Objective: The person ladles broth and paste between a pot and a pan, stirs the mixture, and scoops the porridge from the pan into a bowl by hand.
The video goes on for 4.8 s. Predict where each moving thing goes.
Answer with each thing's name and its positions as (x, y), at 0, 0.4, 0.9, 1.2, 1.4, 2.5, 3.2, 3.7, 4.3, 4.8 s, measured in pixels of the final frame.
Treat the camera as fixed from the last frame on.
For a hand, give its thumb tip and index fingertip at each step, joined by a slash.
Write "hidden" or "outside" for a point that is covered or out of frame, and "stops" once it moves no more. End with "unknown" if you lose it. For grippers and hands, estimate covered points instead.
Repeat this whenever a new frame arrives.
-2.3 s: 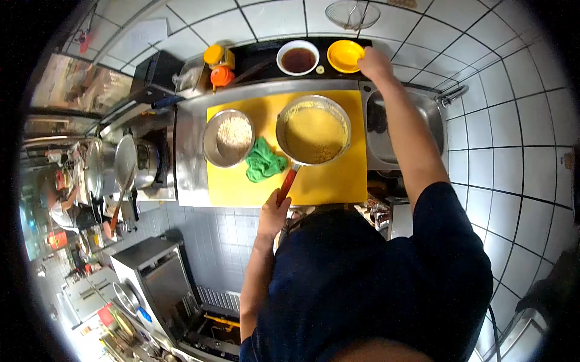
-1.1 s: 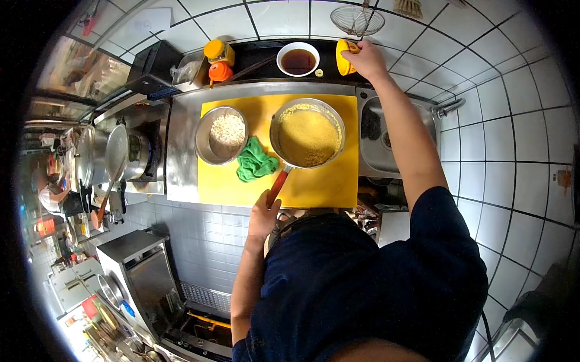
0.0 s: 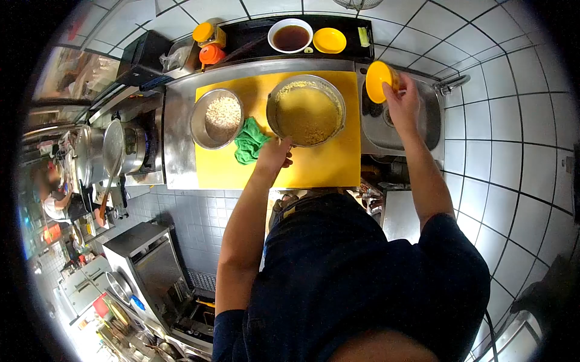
steel saucepan with red handle: (305, 111) (307, 116) (276, 118) (269, 124) (270, 121) (329, 97) (408, 78) stops
yellow plastic bowl: (382, 81) (381, 113) (339, 124) (332, 129) (329, 133) hidden hidden hidden hidden hidden
left hand: (289, 140)/(289, 147) (292, 147)/(295, 152) (274, 159)/(267, 155) (269, 163)/(262, 159) (271, 163)/(261, 157) (319, 141)/(306, 132) (401, 104)/(385, 86) stops
right hand: (384, 85)/(400, 74) (390, 117)/(395, 115) (348, 129)/(350, 123) (342, 132)/(342, 127) (335, 136)/(335, 132) (388, 114)/(373, 112) (424, 117)/(408, 108) (425, 118)/(415, 111) (420, 115)/(416, 110) (418, 115)/(414, 110)

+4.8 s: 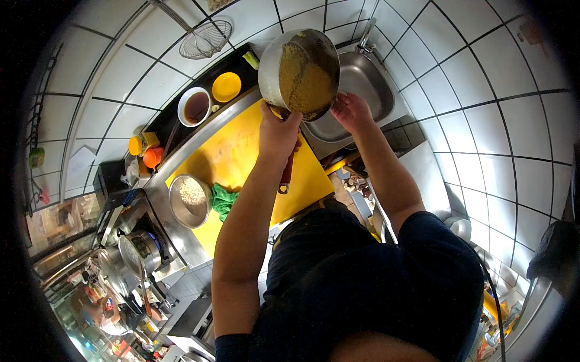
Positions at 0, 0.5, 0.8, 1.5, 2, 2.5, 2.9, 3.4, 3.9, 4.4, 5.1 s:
steel saucepan with red handle: (299, 75) (299, 75) (298, 75) (300, 76) (300, 77) (300, 77) (302, 77) (302, 77) (296, 80) (243, 139) (203, 183)
left hand: (300, 112)/(280, 104) (299, 114)/(279, 105) (298, 113)/(279, 106) (299, 116)/(277, 103) (300, 116)/(278, 102) (300, 117)/(277, 103) (302, 117)/(278, 102) (301, 117)/(276, 101) (300, 117)/(276, 106) (252, 174)/(245, 168) (225, 216)/(218, 209)
right hand: (345, 94)/(338, 92) (345, 94)/(338, 93) (344, 94)/(338, 93) (343, 94)/(335, 93) (345, 95)/(336, 95) (344, 96)/(337, 95) (343, 97)/(337, 96) (344, 97)/(336, 96) (342, 97)/(333, 96) (329, 102)/(318, 98) (259, 170)/(251, 158)

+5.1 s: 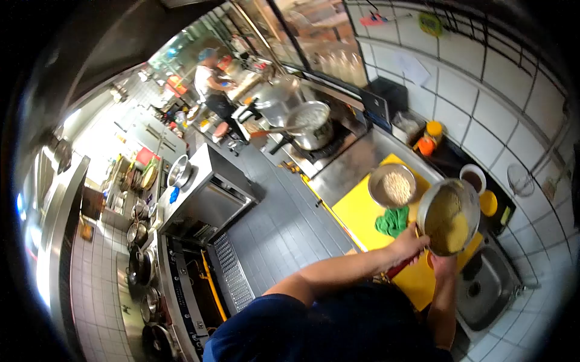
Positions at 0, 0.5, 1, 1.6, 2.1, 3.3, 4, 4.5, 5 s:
left hand: (429, 240)/(425, 230) (426, 239)/(417, 227) (422, 239)/(415, 224) (424, 237)/(416, 222) (422, 238)/(413, 224) (427, 242)/(422, 232) (427, 241)/(422, 234) (427, 246)/(424, 227) (428, 248)/(424, 228)
right hand: (435, 249)/(441, 238) (444, 246)/(442, 243) (434, 254)/(438, 249) (434, 253)/(436, 251) (436, 255)/(438, 252) (454, 214)/(462, 206) (435, 245)/(436, 242) (452, 232)/(453, 226) (446, 241)/(445, 238)

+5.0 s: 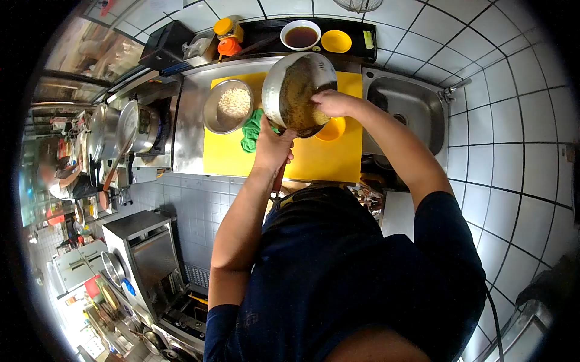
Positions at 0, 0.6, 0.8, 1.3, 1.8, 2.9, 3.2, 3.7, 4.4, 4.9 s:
left hand: (294, 132)/(275, 117) (292, 130)/(275, 117) (293, 128)/(277, 115) (298, 127)/(282, 114) (295, 126)/(276, 112) (293, 130)/(271, 111) (300, 128)/(275, 109) (299, 129)/(271, 109) (294, 128)/(269, 110) (295, 133)/(260, 116)
right hand: (318, 107)/(317, 104) (324, 112)/(317, 111) (318, 99)/(312, 90) (316, 116)/(323, 110) (325, 122)/(319, 116) (319, 105)/(314, 95) (316, 116)/(319, 106) (316, 121)/(322, 111) (325, 121)/(321, 113) (315, 112)/(318, 108)

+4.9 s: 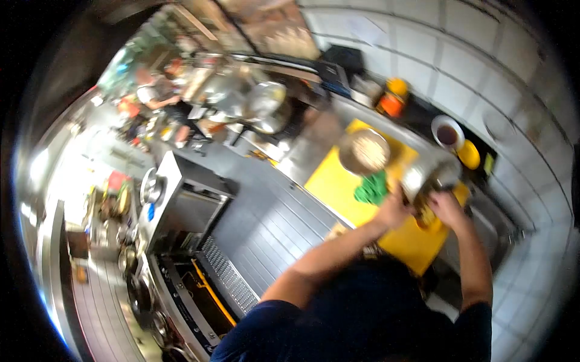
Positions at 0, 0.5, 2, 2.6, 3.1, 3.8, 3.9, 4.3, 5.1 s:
steel saucepan with red handle: (431, 178) (426, 178) (429, 182) (430, 181) (436, 185) (440, 189) (441, 188) (438, 187) (437, 182)
left hand: (412, 210)/(394, 181) (410, 211)/(395, 187) (413, 213)/(397, 188) (410, 207)/(402, 186) (414, 208)/(409, 190) (419, 214)/(408, 185) (420, 214)/(408, 185) (418, 211)/(408, 183) (416, 208)/(412, 192)
right hand: (431, 203)/(435, 201) (426, 206)/(430, 200) (428, 206)/(430, 199) (432, 201)/(431, 195) (421, 215)/(424, 214) (429, 203)/(433, 199) (428, 204)/(433, 200) (424, 210)/(430, 203) (443, 179)/(447, 164)

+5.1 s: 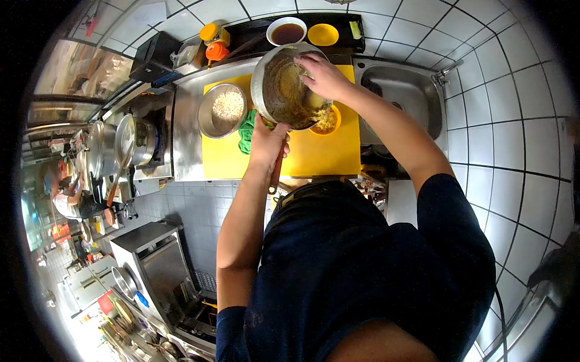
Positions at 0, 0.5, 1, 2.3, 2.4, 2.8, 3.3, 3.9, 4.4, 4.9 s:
steel saucepan with red handle: (292, 86) (292, 83) (300, 85) (303, 83) (302, 84) (293, 85) (283, 85) (273, 86) (298, 89) (304, 88)
left hand: (287, 126)/(275, 114) (285, 124)/(274, 114) (293, 125)/(271, 107) (295, 125)/(272, 104) (295, 125)/(272, 106) (289, 125)/(263, 108) (280, 126)/(255, 109) (273, 128)/(254, 113) (290, 131)/(263, 109) (294, 129)/(266, 106)
right hand: (303, 76)/(298, 60) (312, 102)/(298, 99) (316, 105)/(311, 102) (309, 119)/(305, 114) (313, 120)/(311, 116) (323, 122)/(320, 119) (331, 114)/(322, 111) (321, 106)/(315, 101) (328, 118)/(319, 112) (321, 113)/(313, 107)

